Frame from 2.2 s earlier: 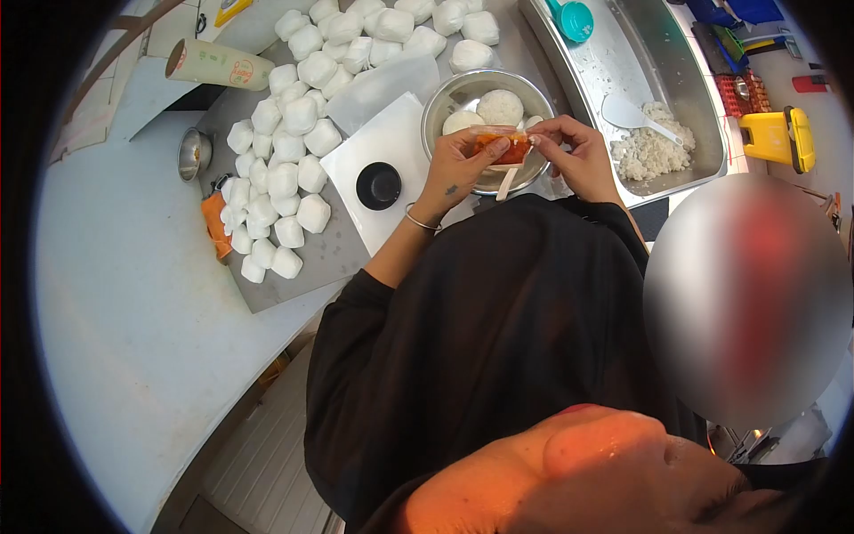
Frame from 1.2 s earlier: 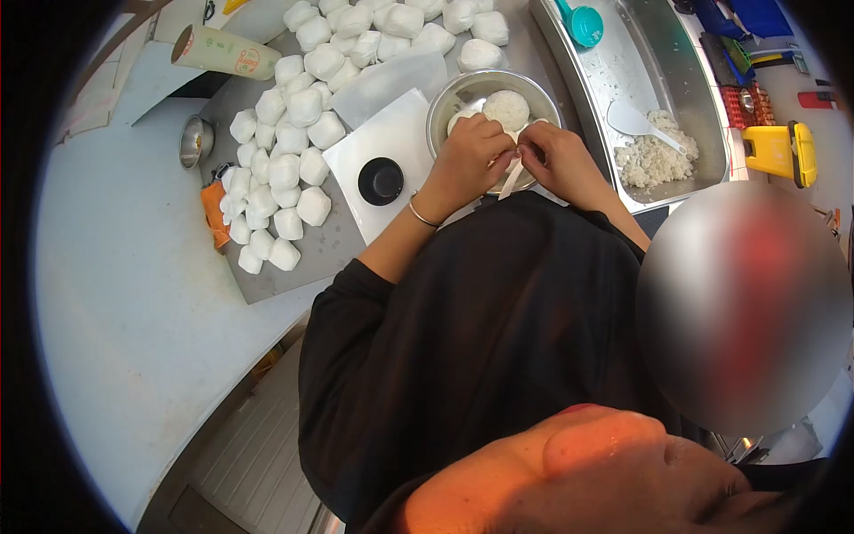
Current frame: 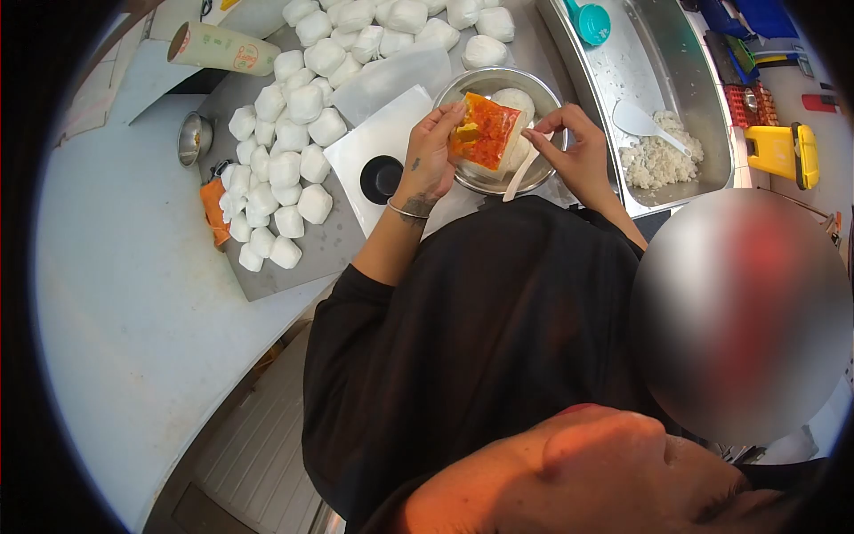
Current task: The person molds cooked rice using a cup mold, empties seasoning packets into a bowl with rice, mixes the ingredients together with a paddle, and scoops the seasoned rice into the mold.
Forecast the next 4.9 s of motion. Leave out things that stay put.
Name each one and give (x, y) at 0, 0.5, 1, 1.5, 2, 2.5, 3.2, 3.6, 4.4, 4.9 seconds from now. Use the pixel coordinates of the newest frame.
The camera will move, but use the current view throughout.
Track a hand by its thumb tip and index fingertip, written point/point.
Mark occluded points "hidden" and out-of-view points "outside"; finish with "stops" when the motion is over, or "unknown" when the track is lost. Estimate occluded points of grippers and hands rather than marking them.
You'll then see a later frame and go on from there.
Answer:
orange seasoning packet: (486, 131) (494, 138) (497, 138) (500, 139) (503, 139) (527, 179) (565, 233) (587, 243) (590, 232) (572, 158)
left hand: (457, 107)/(467, 105) (470, 117)/(484, 129) (503, 141)/(499, 135) (493, 151)/(501, 147) (495, 137)/(495, 131) (513, 214)/(509, 226) (576, 309)/(567, 314) (569, 313)/(548, 306) (540, 309)/(565, 291) (543, 153)/(554, 130)
right hand: (535, 136)/(535, 125) (531, 129)/(528, 121) (516, 136)/(516, 133) (513, 145)/(515, 146) (514, 127)/(513, 137) (574, 192)/(570, 205) (568, 274)/(580, 287) (561, 266)/(592, 284) (565, 279)/(591, 271) (573, 165)/(592, 135)

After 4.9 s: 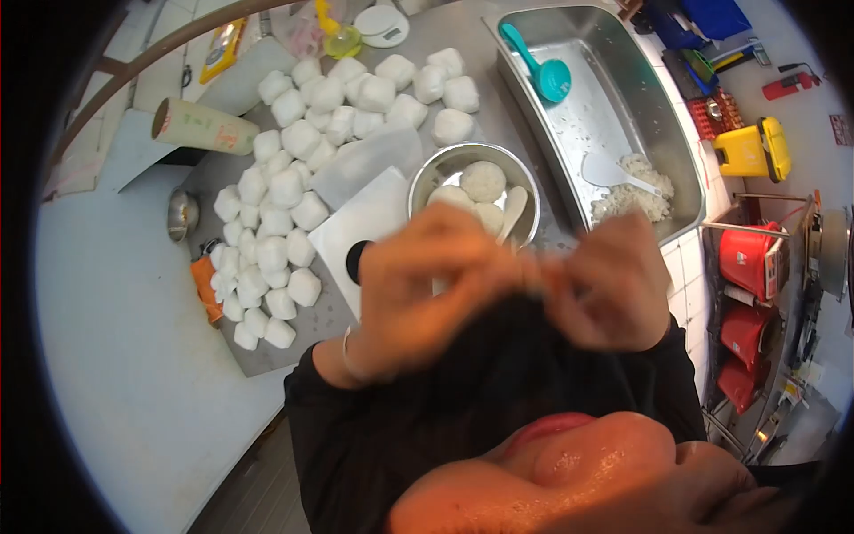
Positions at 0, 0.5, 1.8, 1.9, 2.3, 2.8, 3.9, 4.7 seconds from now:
orange seasoning packet: (534, 278) (482, 225) (490, 216) (494, 217) (492, 236) (449, 215) (484, 232) (486, 233)
left hand: (507, 277)/(516, 253) (479, 217)/(481, 209) (484, 230)/(481, 218) (484, 229)/(482, 220) (476, 242)/(475, 240) (432, 216)/(435, 215) (479, 245)/(476, 251) (493, 245)/(489, 251)
right hand: (537, 278)/(549, 261) (498, 217)/(505, 209) (507, 210)/(509, 205) (512, 208)/(511, 200) (511, 231)/(515, 222) (556, 227)/(558, 225) (488, 234)/(485, 247) (500, 235)/(502, 250)

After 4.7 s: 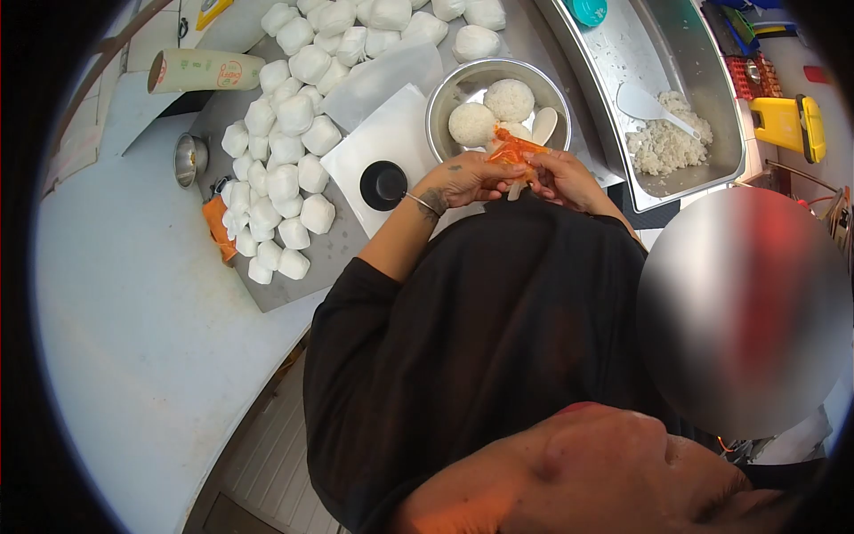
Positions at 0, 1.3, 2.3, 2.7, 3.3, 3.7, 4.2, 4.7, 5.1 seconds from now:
orange seasoning packet: (512, 152) (482, 130) (503, 136) (504, 124) (507, 149) (503, 158) (507, 155) (514, 169) (493, 144)
left hand: (520, 165)/(516, 172) (479, 120)/(471, 148) (501, 112)/(499, 136) (507, 148)/(505, 142) (500, 156)/(502, 181) (501, 167)/(495, 178) (510, 150)/(494, 167) (504, 147)/(495, 175) (481, 133)/(470, 159)
right hand: (528, 155)/(530, 172) (493, 125)/(505, 146) (510, 128)/(516, 144) (511, 137)/(512, 143) (530, 138)/(532, 157) (518, 150)/(521, 171) (521, 147)/(526, 169) (513, 142)/(528, 167) (569, 141)/(570, 154)

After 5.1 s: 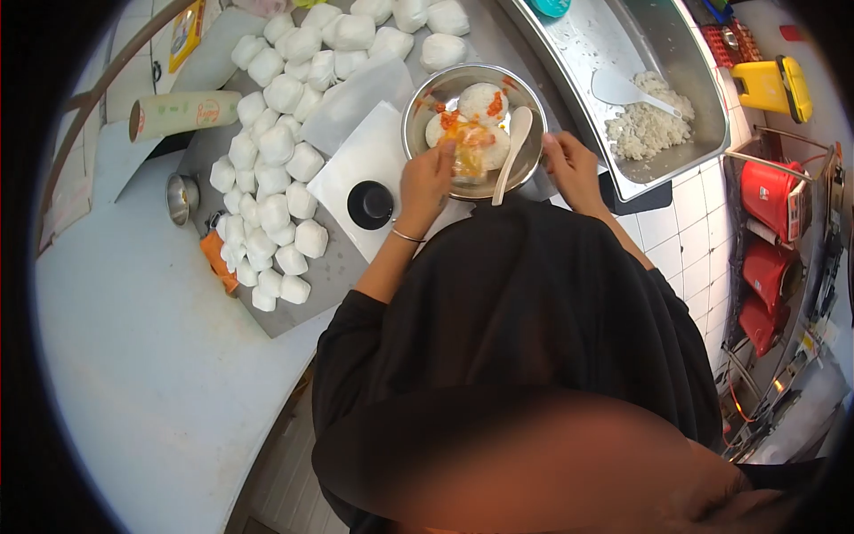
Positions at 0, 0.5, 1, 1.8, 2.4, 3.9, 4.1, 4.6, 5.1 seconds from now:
orange seasoning packet: (468, 152) (436, 130) (618, 232) (790, 268) (823, 201) (800, 89) hidden hidden hidden
left hand: (454, 144)/(448, 170) (436, 161)/(430, 156) (620, 271)/(614, 263) (783, 280)/(780, 276) (824, 203)/(823, 198) (776, 88)/(765, 88) (775, 107)/(763, 108) (774, 176)/(761, 184) (761, 255)/(761, 250)
right hand: (544, 140)/(548, 152) (553, 172)/(559, 165) (648, 284)/(648, 280) (784, 283)/(789, 280) (823, 209)/(822, 205) (804, 96)/(801, 97) (804, 95)/(802, 96) (784, 50)/(782, 53) (733, 63)/(719, 58)

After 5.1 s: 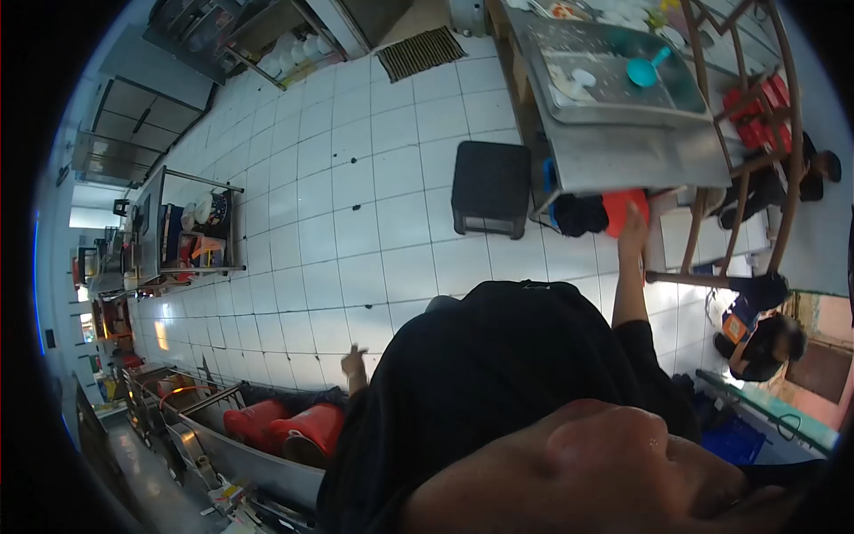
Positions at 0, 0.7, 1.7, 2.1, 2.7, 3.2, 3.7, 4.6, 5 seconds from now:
left hand: (360, 342)/(364, 351) (299, 170)/(305, 176) outside outside outside outside outside outside outside
right hand: (631, 209)/(629, 202) (497, 35)/(497, 19) (558, 4)/(567, 7) outside/(567, 2) outside outside/(565, 1) outside/(568, 1) (570, 16)/(576, 22) (541, 5)/(550, 4)

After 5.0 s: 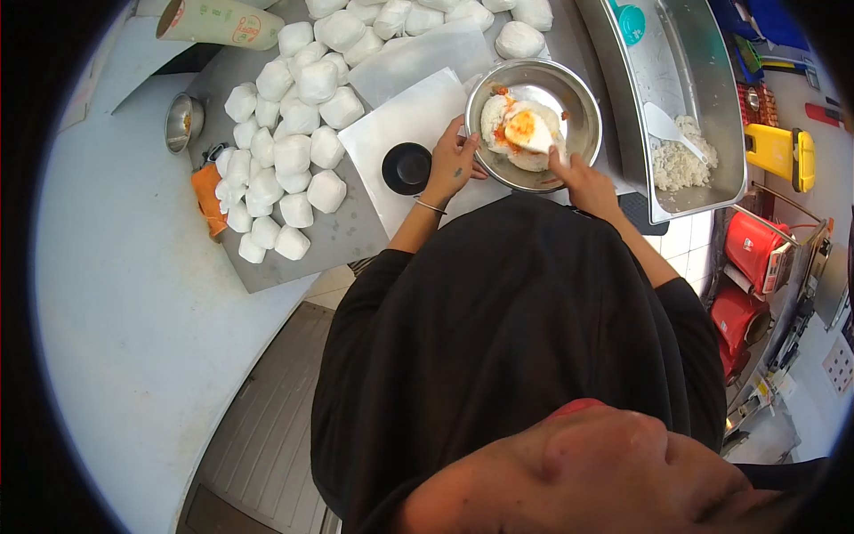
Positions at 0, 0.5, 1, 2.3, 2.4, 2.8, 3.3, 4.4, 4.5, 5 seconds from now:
cream plastic rice paddle: (540, 140) (547, 145) (534, 142) (545, 142) (543, 133) (572, 83) (554, 140) (519, 143) (528, 142) (571, 126)
left hand: (477, 135)/(472, 117) (476, 137)/(470, 117) (477, 138)/(471, 117) (478, 139)/(470, 117) (478, 139)/(470, 118) (477, 138)/(471, 118) (473, 128)/(468, 116) (484, 143)/(480, 148) (484, 144)/(480, 148) (486, 149)/(474, 127)
right hand: (572, 176)/(551, 154) (561, 160)/(578, 158) (548, 150)/(558, 149) (558, 143)/(579, 138) (559, 131)/(585, 136) (592, 87)/(605, 101) (570, 146)/(586, 149) (528, 163)/(539, 161) (544, 149)/(557, 149) (596, 130)/(600, 131)

